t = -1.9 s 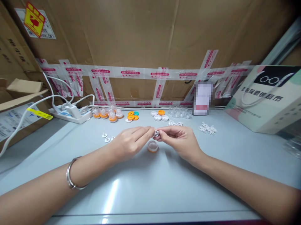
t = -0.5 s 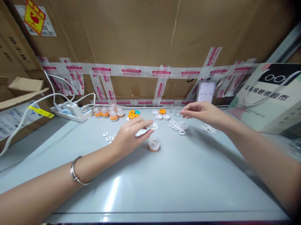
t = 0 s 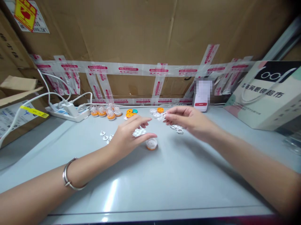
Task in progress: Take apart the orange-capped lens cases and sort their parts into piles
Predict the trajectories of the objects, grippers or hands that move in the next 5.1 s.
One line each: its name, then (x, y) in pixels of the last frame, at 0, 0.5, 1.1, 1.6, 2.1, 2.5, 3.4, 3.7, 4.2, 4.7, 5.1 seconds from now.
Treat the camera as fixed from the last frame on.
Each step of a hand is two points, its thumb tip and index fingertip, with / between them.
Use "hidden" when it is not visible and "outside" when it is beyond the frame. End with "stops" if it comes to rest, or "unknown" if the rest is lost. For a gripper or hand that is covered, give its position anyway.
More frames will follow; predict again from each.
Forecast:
white threaded ring: (151, 143) (153, 143) (151, 145) (153, 141) (155, 141) (164, 110) (157, 114) stops
white lens holder stem: (162, 117) (205, 123) hidden hidden hidden hidden hidden hidden hidden hidden hidden
small white gear: hidden hidden hidden hidden hidden (151, 143) (151, 143) (151, 143) (153, 143) (153, 141) (140, 127)
left hand: (154, 135)/(153, 123) (157, 153)/(156, 138) (155, 153)/(151, 144) (156, 148)/(153, 142) (153, 150)/(153, 145) (155, 149)/(156, 143) (156, 149)/(154, 142) (157, 150)/(153, 140) (153, 142)/(153, 145) (150, 144)/(150, 148) (138, 125)/(139, 127)
right hand: (168, 115)/(166, 116) (207, 122)/(208, 123) (155, 156)/(154, 140) (152, 148)/(153, 139) (155, 145)/(154, 141) (164, 113)/(163, 108) (157, 141)/(155, 140) (155, 151)/(153, 139) (155, 148)/(153, 143) stops

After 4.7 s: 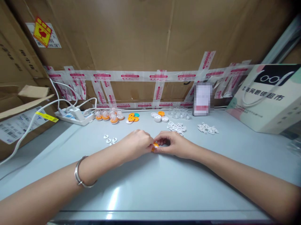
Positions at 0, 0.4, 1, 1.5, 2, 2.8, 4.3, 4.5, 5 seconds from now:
small white gear: (153, 144) (140, 131) (144, 130) hidden hidden hidden hidden hidden hidden
small white gear: (156, 147) (156, 147) (156, 147) (153, 144) (152, 144) (147, 133) hidden hidden hidden
left hand: (150, 147)/(150, 150) (138, 128)/(139, 130) (145, 129)/(147, 131) (154, 148)/(150, 143) (152, 148)/(148, 144) (154, 153)/(151, 152) (150, 144)/(147, 148) (151, 143)/(147, 145) (94, 126)/(94, 130)
right hand: (155, 151)/(152, 146) (155, 151)/(153, 145) (156, 151)/(152, 144) (154, 143)/(152, 144) (155, 144)/(156, 147) (148, 133)/(145, 134) (154, 147)/(154, 144) (154, 148)/(152, 144) (153, 149)/(151, 143)

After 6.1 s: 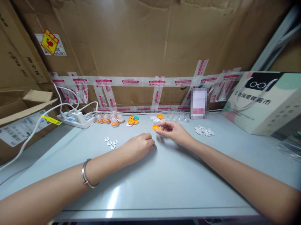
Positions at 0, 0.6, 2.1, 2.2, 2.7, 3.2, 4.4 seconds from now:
orange lens case cap: (157, 128) (144, 121) (142, 123) stops
large white gear: (154, 144) (112, 132) hidden hidden (113, 139) stops
orange threaded ring: (114, 124) (114, 124) (118, 121) (132, 124) (152, 144) (149, 145) (150, 146)
clear lens case cup: (114, 119) (114, 119) (118, 116) (130, 119) (152, 138) (151, 141) (194, 117)
left hand: (152, 146)/(155, 146) (112, 131)/(113, 133) (124, 123)/(122, 115) (134, 127)/(133, 117) (154, 148)/(155, 134) (154, 151)/(152, 139) (152, 152)/(149, 138)
right hand: (157, 132)/(157, 127) (143, 122)/(145, 120) (163, 137)/(160, 136) (164, 134)/(162, 134) (159, 145)/(154, 140) (151, 150)/(152, 141) (191, 123)/(193, 118)

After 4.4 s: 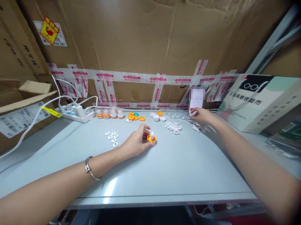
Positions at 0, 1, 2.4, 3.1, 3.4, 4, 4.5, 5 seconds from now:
white lens basket: (152, 134) (153, 134) hidden (155, 132) (156, 132) (167, 118) (183, 131) hidden
white lens basket: hidden hidden hidden hidden hidden (147, 122) (149, 125) (155, 133)
white lens holder stem: (152, 136) (153, 136) hidden (155, 133) (155, 132) (148, 124) (148, 127) (154, 134)
left hand: (154, 144)/(151, 131) (156, 144)/(153, 131) (153, 134)/(157, 131) (152, 133)/(157, 131) (154, 133)/(157, 132) (151, 127)/(151, 125) (150, 127)/(151, 125) (155, 135)/(154, 135)
right hand: (189, 119)/(191, 115) (153, 139)/(150, 137) (156, 129)/(159, 133) (156, 128)/(156, 135) (156, 127)/(156, 135) (169, 119)/(168, 119) (183, 130)/(184, 129) (157, 133)/(152, 133)

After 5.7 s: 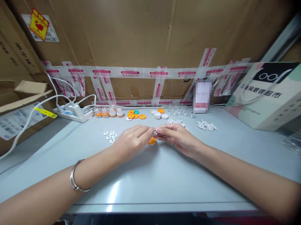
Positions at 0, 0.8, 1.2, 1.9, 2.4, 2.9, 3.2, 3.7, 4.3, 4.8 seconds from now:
orange threaded ring: (151, 141) (151, 141) (151, 141) (151, 141) (151, 141) (150, 140) (151, 140) (152, 141) (153, 141) (164, 116)
white lens basket: (155, 133) (157, 137) (157, 128) (180, 128) hidden hidden hidden hidden hidden hidden
white lens holder stem: (155, 134) (155, 131) (153, 130) (148, 128) (154, 127) (210, 117) (212, 129) hidden hidden hidden
left hand: (149, 136)/(154, 133) (150, 141)/(158, 137) (147, 133)/(153, 132) (148, 131)/(149, 128) (154, 139)/(153, 129) (154, 150)/(154, 140) (152, 146)/(154, 136) (152, 148)/(154, 129) stops
right hand: (157, 130)/(155, 132) (159, 130)/(156, 130) (159, 122)/(159, 125) (178, 118)/(179, 119) (159, 127)/(158, 126) (210, 113)/(206, 113) (210, 123)/(212, 125) (177, 125)/(177, 129) (152, 148)/(153, 141) (164, 118)/(163, 115)

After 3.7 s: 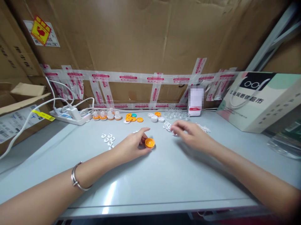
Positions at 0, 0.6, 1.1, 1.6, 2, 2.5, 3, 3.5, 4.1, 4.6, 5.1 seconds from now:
orange threaded ring: (150, 143) (150, 143) (160, 119) stops
small white gear: hidden hidden hidden hidden hidden hidden hidden (150, 148) (149, 147) (133, 130) (135, 131)
left hand: (150, 149)/(151, 132) (151, 150)/(151, 132) (149, 150)/(151, 132) (148, 150)/(151, 133) (148, 150)/(151, 133) (148, 150)/(152, 138) (149, 149)/(151, 150) (149, 150)/(147, 151) (149, 151)/(146, 153) (131, 129)/(132, 131) (133, 128)/(136, 130)
right hand: (173, 127)/(173, 131) (150, 149)/(150, 143) (161, 122)/(160, 118) (162, 120)/(164, 116) (159, 119)/(160, 115) (153, 150)/(148, 139) (149, 155)/(154, 146) (149, 157)/(152, 146) (150, 155)/(152, 150) stops

